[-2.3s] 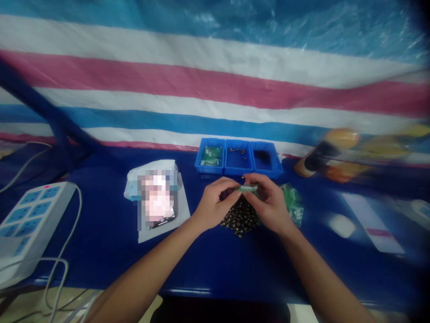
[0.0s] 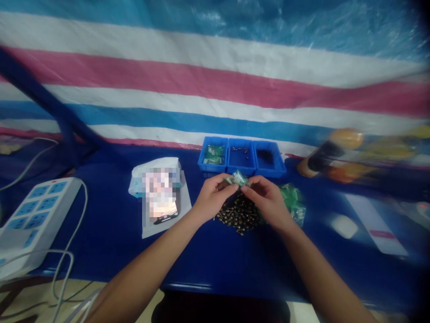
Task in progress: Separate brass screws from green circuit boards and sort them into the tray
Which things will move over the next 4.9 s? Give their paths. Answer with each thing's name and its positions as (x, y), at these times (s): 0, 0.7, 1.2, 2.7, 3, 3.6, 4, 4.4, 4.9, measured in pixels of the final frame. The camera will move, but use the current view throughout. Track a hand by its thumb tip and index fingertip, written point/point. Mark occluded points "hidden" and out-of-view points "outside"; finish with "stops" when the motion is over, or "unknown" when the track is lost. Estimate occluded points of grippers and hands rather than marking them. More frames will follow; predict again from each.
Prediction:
small green circuit board: (237, 179) (239, 181) (242, 183) (241, 194) (243, 195) (243, 193) (243, 197) (244, 188) (237, 177)
left hand: (240, 186)/(238, 185) (241, 186)/(239, 181) (240, 187)/(239, 185) (238, 190)/(239, 207) (240, 193)/(240, 211) (241, 192)/(240, 197) (245, 208)/(240, 194) (241, 197)/(239, 190) (232, 185)/(233, 179)
right hand: (244, 188)/(248, 189) (244, 187)/(244, 189) (241, 191)/(238, 188) (244, 194)/(248, 212) (246, 196)/(250, 214) (248, 192)/(249, 210) (252, 184)/(254, 204) (266, 179)/(254, 199) (269, 175)/(256, 190)

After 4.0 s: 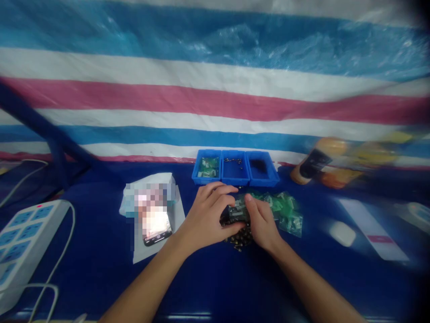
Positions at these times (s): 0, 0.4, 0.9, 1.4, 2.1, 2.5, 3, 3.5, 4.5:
small green circuit board: (238, 211) (239, 201) (231, 190) (209, 170) (209, 167) stops
left hand: (241, 223)/(234, 209) (236, 210)/(234, 204) (227, 199)/(227, 193) (214, 179)/(207, 176) (226, 182)/(216, 176) (225, 182)/(215, 176) (224, 179)/(215, 173) (244, 204)/(247, 204) (252, 205)/(250, 188)
right hand: (246, 197)/(250, 217) (260, 191)/(250, 211) (262, 186)/(251, 202) (258, 185)/(252, 201) (253, 190)/(255, 196) (254, 199)/(260, 189) (259, 197)/(257, 192) (267, 199)/(264, 188) (262, 193)/(259, 191)

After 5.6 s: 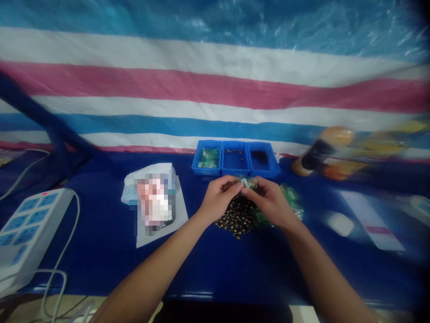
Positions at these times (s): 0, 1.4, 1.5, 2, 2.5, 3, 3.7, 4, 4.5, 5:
small green circuit board: (247, 183) (239, 180) (239, 180) (240, 180) (241, 182) (248, 187) (250, 186) (252, 189) (253, 191) (255, 186)
left hand: (243, 184)/(242, 184) (240, 183)/(238, 183) (240, 183)/(239, 183) (242, 187)/(241, 184) (244, 186)/(241, 192) (247, 189)/(244, 203) (248, 190)/(245, 205) (249, 194)/(247, 208) (250, 195)/(248, 209) (253, 193)/(251, 199)
right hand: (243, 190)/(245, 192) (243, 188)/(243, 187) (243, 188)/(242, 188) (244, 186)/(243, 186) (247, 183)/(249, 194) (246, 184)/(244, 204) (251, 184)/(252, 202) (252, 186)/(256, 205) (254, 189)/(258, 209) (260, 185)/(252, 200)

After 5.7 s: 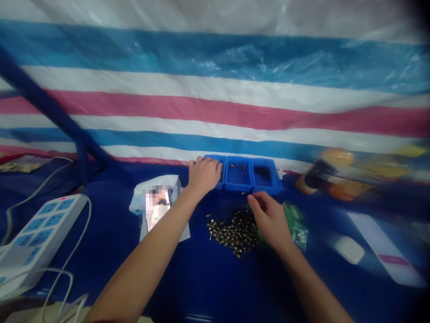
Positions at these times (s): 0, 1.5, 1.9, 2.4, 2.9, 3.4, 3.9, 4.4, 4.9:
small green circuit board: hidden (249, 198) (245, 198) (248, 201) (248, 205) (243, 205) (242, 204) (245, 203) (248, 206)
left hand: (221, 164)/(218, 166) (243, 205)/(245, 190) (246, 204)/(244, 196) (248, 207)/(246, 207) (250, 213)/(257, 207) (247, 209)/(252, 205) (237, 201)/(249, 209) (245, 204)/(242, 217) (247, 206)/(243, 224)
right hand: (250, 198)/(250, 203) (257, 198)/(250, 193) (254, 199)/(257, 192) (249, 203)/(249, 214) (249, 205)/(253, 220) (252, 204)/(251, 219) (254, 202)/(251, 219) (256, 201)/(249, 214) (250, 207)/(252, 226)

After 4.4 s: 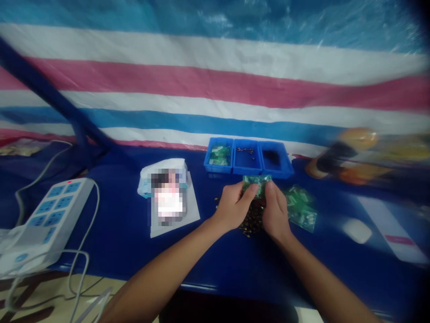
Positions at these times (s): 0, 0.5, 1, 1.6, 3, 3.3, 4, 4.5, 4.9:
small green circuit board: (257, 186) (260, 189) (264, 194) (263, 193) (267, 200) (267, 199) (267, 193) (250, 176) (234, 164)
left hand: (257, 186)/(253, 199) (260, 189)/(254, 206) (264, 195)/(253, 216) (262, 196)/(250, 213) (264, 201)/(259, 217) (264, 200)/(257, 216) (257, 196)/(245, 209) (236, 178)/(233, 191) (227, 167)/(225, 181)
right hand: (269, 184)/(260, 196) (263, 190)/(263, 208) (269, 193)/(269, 216) (267, 194)/(266, 211) (268, 200)/(263, 211) (268, 199)/(264, 213) (271, 191)/(269, 212) (280, 186)/(268, 189) (275, 196)/(267, 192)

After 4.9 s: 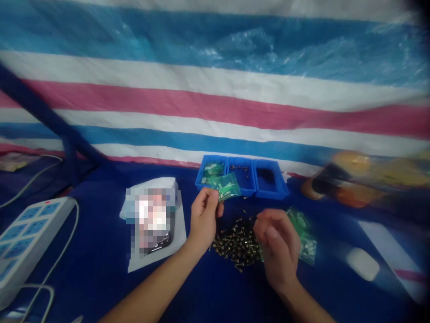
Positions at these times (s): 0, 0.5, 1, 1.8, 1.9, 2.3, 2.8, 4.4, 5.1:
small green circuit board: (224, 187) (214, 166) (214, 164) (212, 172) stops
small green circuit board: hidden hidden hidden hidden hidden (285, 214) (284, 212) (244, 217) (258, 225)
left hand: (218, 190)/(216, 205) (209, 157)/(203, 149) (220, 171)/(224, 171) (233, 214)/(239, 213) (235, 215)/(240, 215) (236, 216)/(242, 215) (236, 217)/(242, 215) (249, 223)/(248, 211) (264, 239)/(259, 214)
right hand: (268, 226)/(260, 220) (251, 229)/(250, 235) (260, 210)/(257, 209) (283, 214)/(283, 200) (284, 214)/(283, 201) (287, 210)/(281, 201) (287, 204)/(286, 199) (295, 202)/(295, 198) (266, 228)/(267, 242)

